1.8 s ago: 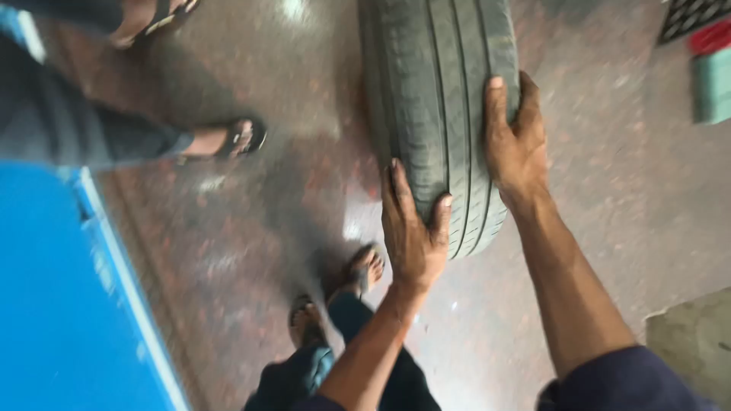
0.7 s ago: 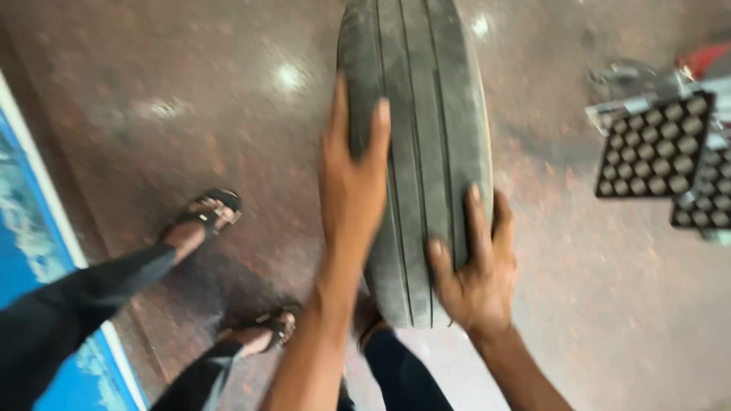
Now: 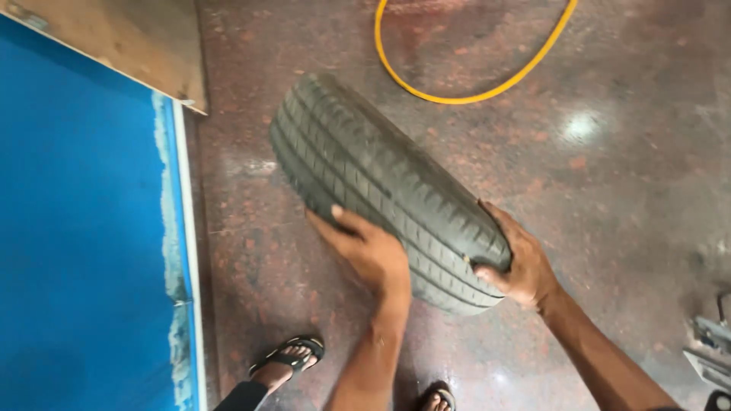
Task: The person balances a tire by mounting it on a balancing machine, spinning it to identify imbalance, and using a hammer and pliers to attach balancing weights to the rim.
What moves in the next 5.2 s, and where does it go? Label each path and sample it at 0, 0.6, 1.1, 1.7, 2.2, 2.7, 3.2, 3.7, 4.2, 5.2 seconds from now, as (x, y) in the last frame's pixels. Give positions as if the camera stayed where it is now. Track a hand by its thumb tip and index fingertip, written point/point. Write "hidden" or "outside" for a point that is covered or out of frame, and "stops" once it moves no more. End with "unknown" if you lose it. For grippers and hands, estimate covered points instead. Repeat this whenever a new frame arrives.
car tire on steel rim: (388, 194) (425, 212) (524, 238) (548, 259) outside outside outside outside outside outside
left hand: (339, 208)/(307, 208) (426, 194)/(370, 173) (568, 231)/(527, 178) (651, 240)/(610, 195) outside/(726, 378) outside outside outside unknown
right hand: (470, 272)/(487, 203) (485, 196)/(485, 184) (539, 273)/(509, 246) (533, 317)/(497, 264) outside/(564, 380) outside outside unknown

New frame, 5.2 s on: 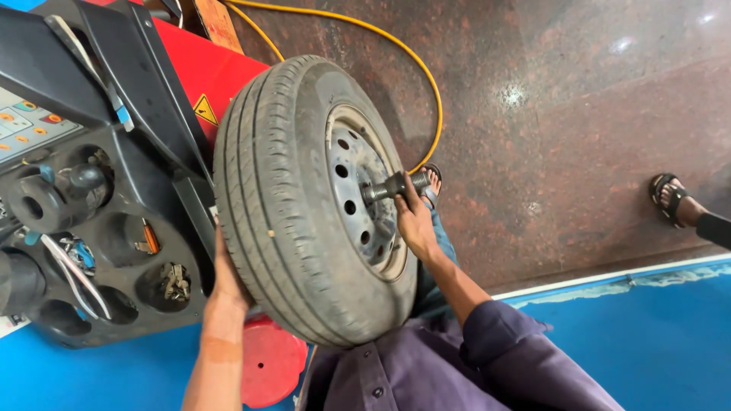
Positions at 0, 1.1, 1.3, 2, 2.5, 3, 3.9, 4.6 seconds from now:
car tire on steel rim: (314, 200) (264, 219) (218, 197) (217, 195) (279, 180) (284, 173) (273, 171) (263, 168)
black wing nut with handles: (48, 201) (48, 201) (48, 201) (408, 112) (369, 184) (389, 191) (370, 174) (367, 172)
left hand: (219, 227)/(263, 221) (219, 217)/(231, 199) (260, 230)/(177, 221) (279, 209)/(173, 205) (316, 201)/(221, 187) (317, 204)/(224, 186) (315, 206)/(224, 195) (319, 199)/(224, 190)
right hand: (403, 197)/(410, 173) (176, 84)/(163, 62) (97, 164)/outside (409, 154)/(424, 151) (368, 218)/(379, 205) (394, 176)/(405, 181) (373, 172)/(398, 185) (359, 153)/(380, 157)

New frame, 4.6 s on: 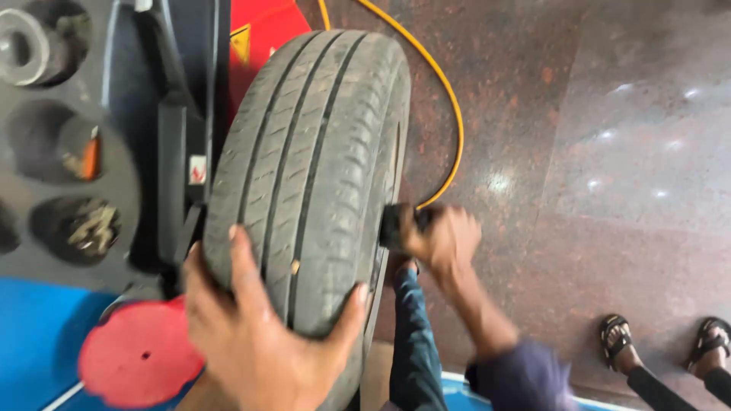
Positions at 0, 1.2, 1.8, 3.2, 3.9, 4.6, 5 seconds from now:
car tire on steel rim: (308, 211) (303, 213) (303, 238) (328, 231) (299, 236) (382, 206) (255, 252)
black wing nut with handles: (399, 227) (401, 229) (413, 258) (412, 210) hidden hidden hidden
small orange screwdriver: (90, 154) (90, 154) (90, 154) (90, 154) (90, 154) (90, 154) (163, 210)
left hand: (362, 289)/(234, 224) (358, 286)/(227, 214) (359, 310)/(211, 247) (397, 264)/(267, 184) outside outside (77, 139)/(56, 108)
right hand: (406, 207)/(423, 220) (404, 261)/(402, 276) (454, 232)/(446, 238) (414, 232)/(393, 255) (382, 237)/(390, 255) (481, 267)/(474, 261) (296, 377)/(339, 364)

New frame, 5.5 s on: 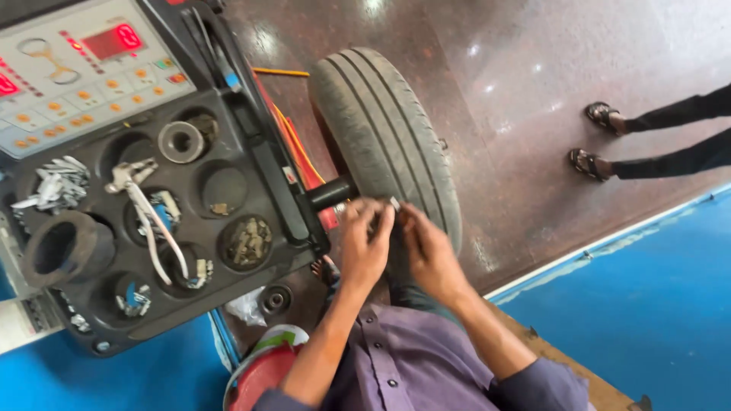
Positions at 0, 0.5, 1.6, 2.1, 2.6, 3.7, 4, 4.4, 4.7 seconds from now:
car tire on steel rim: (386, 160) (385, 157) (396, 154) (395, 164) (404, 170) (347, 166) (351, 179) (362, 179) (351, 182)
small orange screwdriver: (394, 205) hidden hidden hidden (384, 182) (232, 187) stops
metal wheel weight pliers: (146, 215) (146, 215) (146, 215) (146, 215) (146, 215) (245, 245) (340, 270) (370, 272) (377, 264)
left hand: (393, 211)/(387, 207) (368, 98)/(349, 79) (407, 191)/(358, 175) (381, 131)/(340, 136) (390, 234)/(367, 206) (256, 250)/(255, 241) (342, 268)/(347, 265) (373, 270)/(373, 265) (378, 267)/(376, 258)
right hand: (407, 227)/(404, 202) (445, 201)/(438, 183) (472, 265)/(469, 248) (472, 277)/(474, 277) (387, 196)/(387, 176) (367, 171)/(371, 134) (355, 116)/(357, 98) (374, 178)/(379, 144) (358, 154)/(358, 125)

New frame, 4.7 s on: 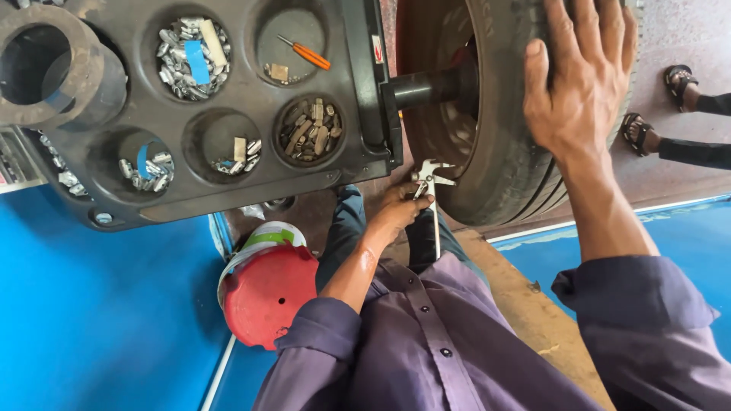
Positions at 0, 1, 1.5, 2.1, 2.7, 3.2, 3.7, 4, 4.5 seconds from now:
car tire on steel rim: (508, 91) (508, 106) (531, 81) (531, 81) (531, 81) (531, 81) (531, 81) (580, 19) (552, 9)
metal wheel weight pliers: (429, 196) (425, 187) (428, 193) (431, 189) (409, 199) (294, 237) (433, 177) (681, 110) (685, 89)
clip-on wheel weight: hidden (450, 174) (450, 174) (450, 174) (405, 163) hidden hidden hidden hidden
left hand: (432, 201)/(429, 189) (427, 188)/(432, 183) (434, 185)/(434, 178) (426, 198)/(432, 176) (421, 226)/(428, 192) (301, 208)/(304, 207) (438, 195)/(441, 175) (656, 130)/(640, 73) (646, 60)/outside
right hand: (535, 47)/outside (538, 53)/(549, 26) (406, 232)/(382, 225) (383, 211)/(369, 208) (396, 240)/(393, 233) (348, 261)/(321, 275) (441, 248)/(427, 246) (599, 177)/(600, 182) (636, 139)/(640, 139)

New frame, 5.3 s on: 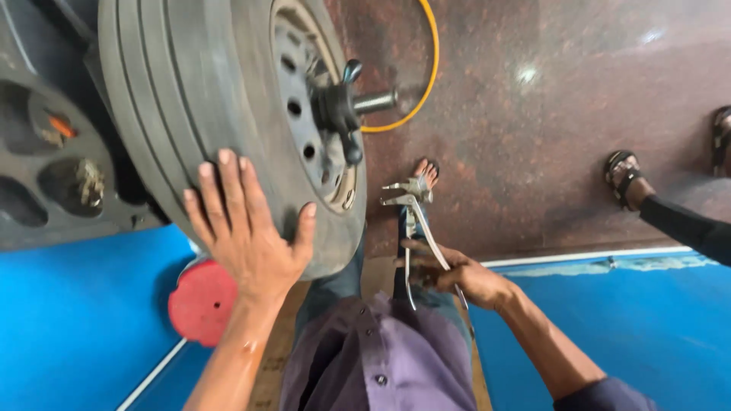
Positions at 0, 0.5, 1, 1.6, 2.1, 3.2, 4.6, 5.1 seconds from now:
car tire on steel rim: (234, 120) (255, 137) (244, 133) (244, 104) (250, 129) (230, 137) (128, 130) (111, 115)
metal wheel weight pliers: (416, 228) (400, 241) (401, 231) (405, 213) (429, 180) (394, 230) (378, 181) (126, 262)
clip-on wheel weight: (348, 199) (348, 199) (348, 199) (348, 199) (348, 199) (348, 199) (312, 188) hidden
left hand: (304, 190)/(231, 142) (277, 131)/(212, 73) (278, 148)/(221, 95) (292, 167)/(242, 124) (286, 166)/(240, 119) (268, 158)/(260, 141) (232, 193)/(197, 154) (51, 199)/(93, 208)
right hand: (446, 291)/(407, 249) (448, 302)/(395, 272) (448, 270)/(405, 255) (439, 243)/(414, 259) (465, 191)/(450, 209) (437, 293)/(384, 283) (457, 249)/(412, 240) (129, 359)/(155, 300)

